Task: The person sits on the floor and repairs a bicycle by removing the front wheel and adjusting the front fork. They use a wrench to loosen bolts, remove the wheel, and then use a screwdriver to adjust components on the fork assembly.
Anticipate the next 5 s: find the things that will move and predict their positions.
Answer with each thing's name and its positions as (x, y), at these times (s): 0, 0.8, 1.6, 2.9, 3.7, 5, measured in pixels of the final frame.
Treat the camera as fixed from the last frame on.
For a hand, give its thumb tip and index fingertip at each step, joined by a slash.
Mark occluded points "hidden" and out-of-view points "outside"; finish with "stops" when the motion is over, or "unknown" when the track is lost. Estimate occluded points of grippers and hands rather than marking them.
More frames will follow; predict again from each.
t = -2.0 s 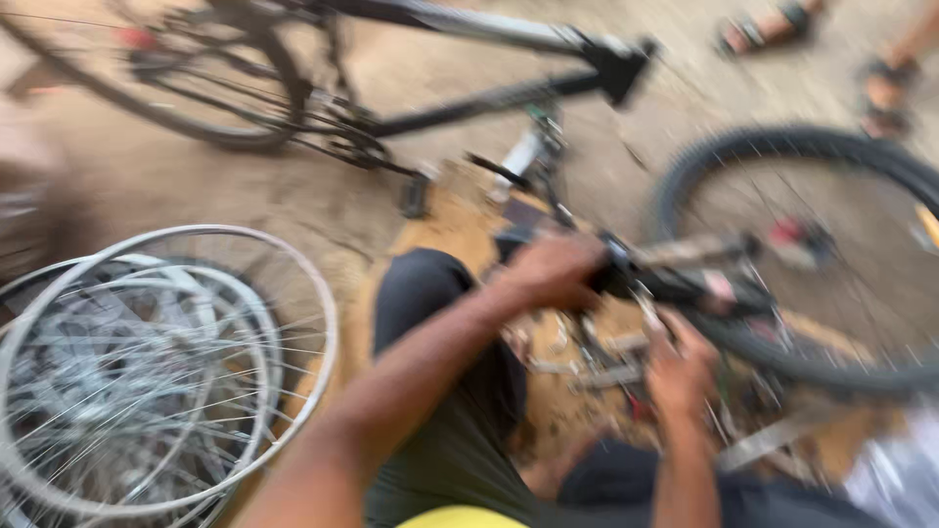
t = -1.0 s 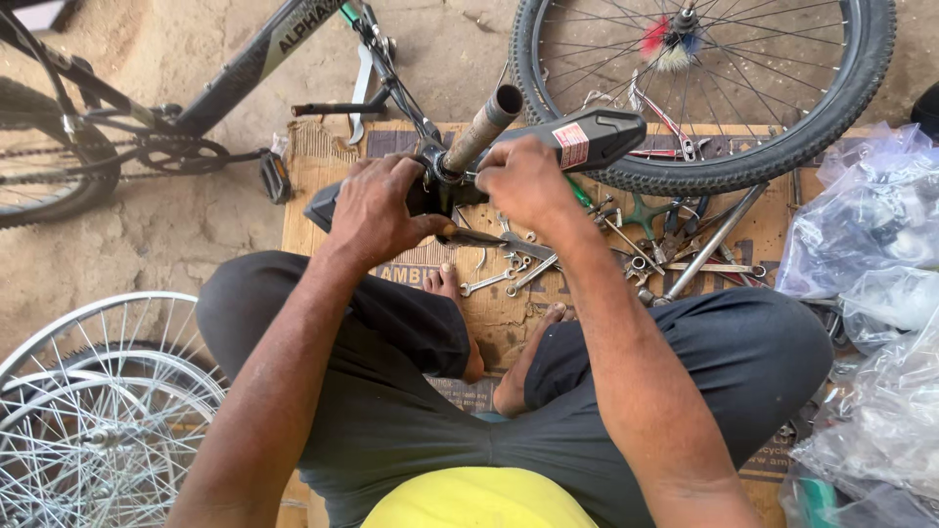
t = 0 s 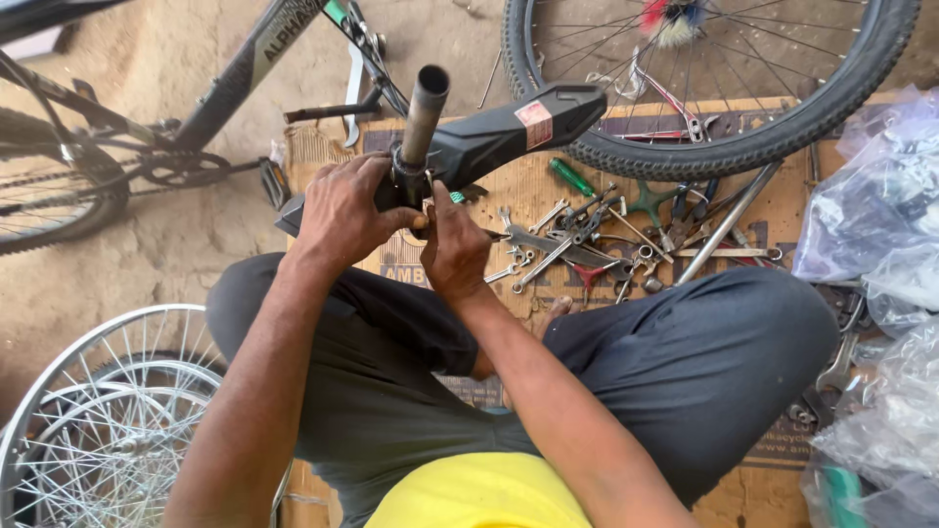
black bicycle fork assembly with mudguard: (409, 169) (443, 158) (414, 157) (412, 137) (420, 136) (476, 138)
small steel wrench: (430, 185) (458, 190) (456, 178) (445, 142) (458, 141) (552, 116)
left hand: (419, 219)/(389, 166) (445, 213)/(412, 164) (423, 215)/(389, 158) (418, 175)/(388, 137) (448, 185)/(402, 163) (503, 184)/(455, 152)
right hand: (438, 208)/(439, 177) (458, 211)/(463, 173) (477, 195)/(472, 179) (461, 149)/(452, 133) (469, 145)/(451, 125) (525, 116)/(514, 96)

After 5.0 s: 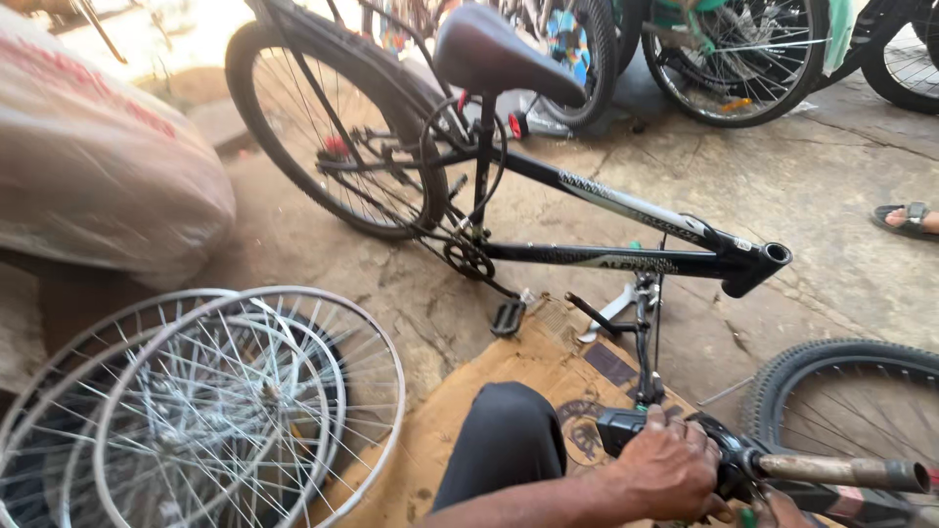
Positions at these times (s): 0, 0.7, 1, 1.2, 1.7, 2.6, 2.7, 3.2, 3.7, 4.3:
black bicycle fork assembly with mudguard: (734, 465) (755, 476) (751, 476) (751, 478) (750, 477) (743, 467) (744, 467) (749, 465) stops
small steel wrench: (761, 496) (780, 517) (775, 514) (775, 515) (772, 512) (758, 500) (759, 500) (772, 500) stops
left hand: (730, 517)/(700, 451) outside/(713, 460) outside/(712, 458) outside/(711, 460) outside/(710, 457) (735, 522)/(700, 447) (738, 522)/(700, 447) (744, 527)/(709, 446) (746, 522)/(711, 447) (749, 520)/(713, 450)
right hand: (737, 471)/(738, 448) (782, 526)/(783, 498) outside/(784, 502) outside/(780, 504) outside/(780, 504) (756, 516)/(768, 494) (758, 515)/(768, 496) (767, 515)/(771, 501) (771, 515)/(775, 496) (772, 495)/(770, 483)

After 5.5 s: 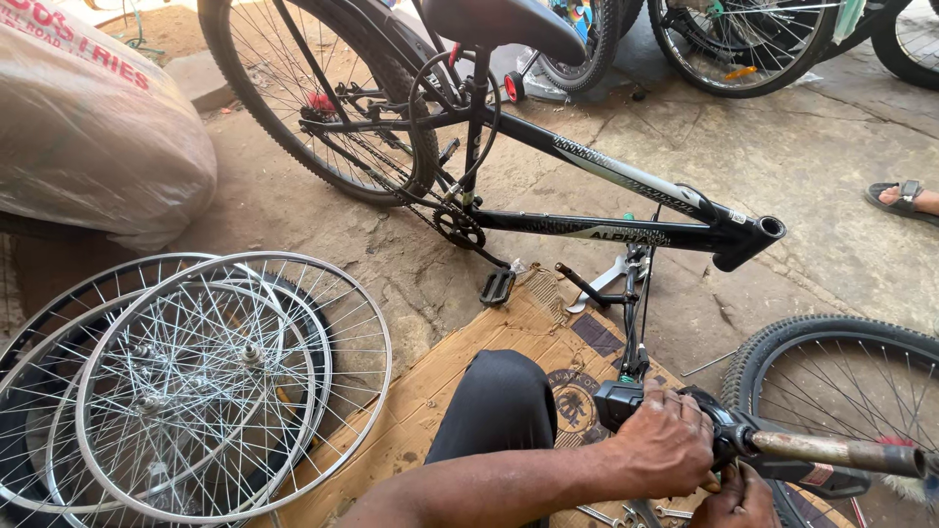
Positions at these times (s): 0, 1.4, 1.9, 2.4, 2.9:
left hand: (722, 481)/(689, 421) (733, 488)/(693, 433) (722, 479)/(690, 429) (726, 463)/(697, 416) (737, 466)/(713, 438)
right hand: (738, 476)/(736, 465) (750, 474)/(755, 450) (747, 476)/(754, 451) (735, 484)/(739, 462) (744, 471)/(751, 451)

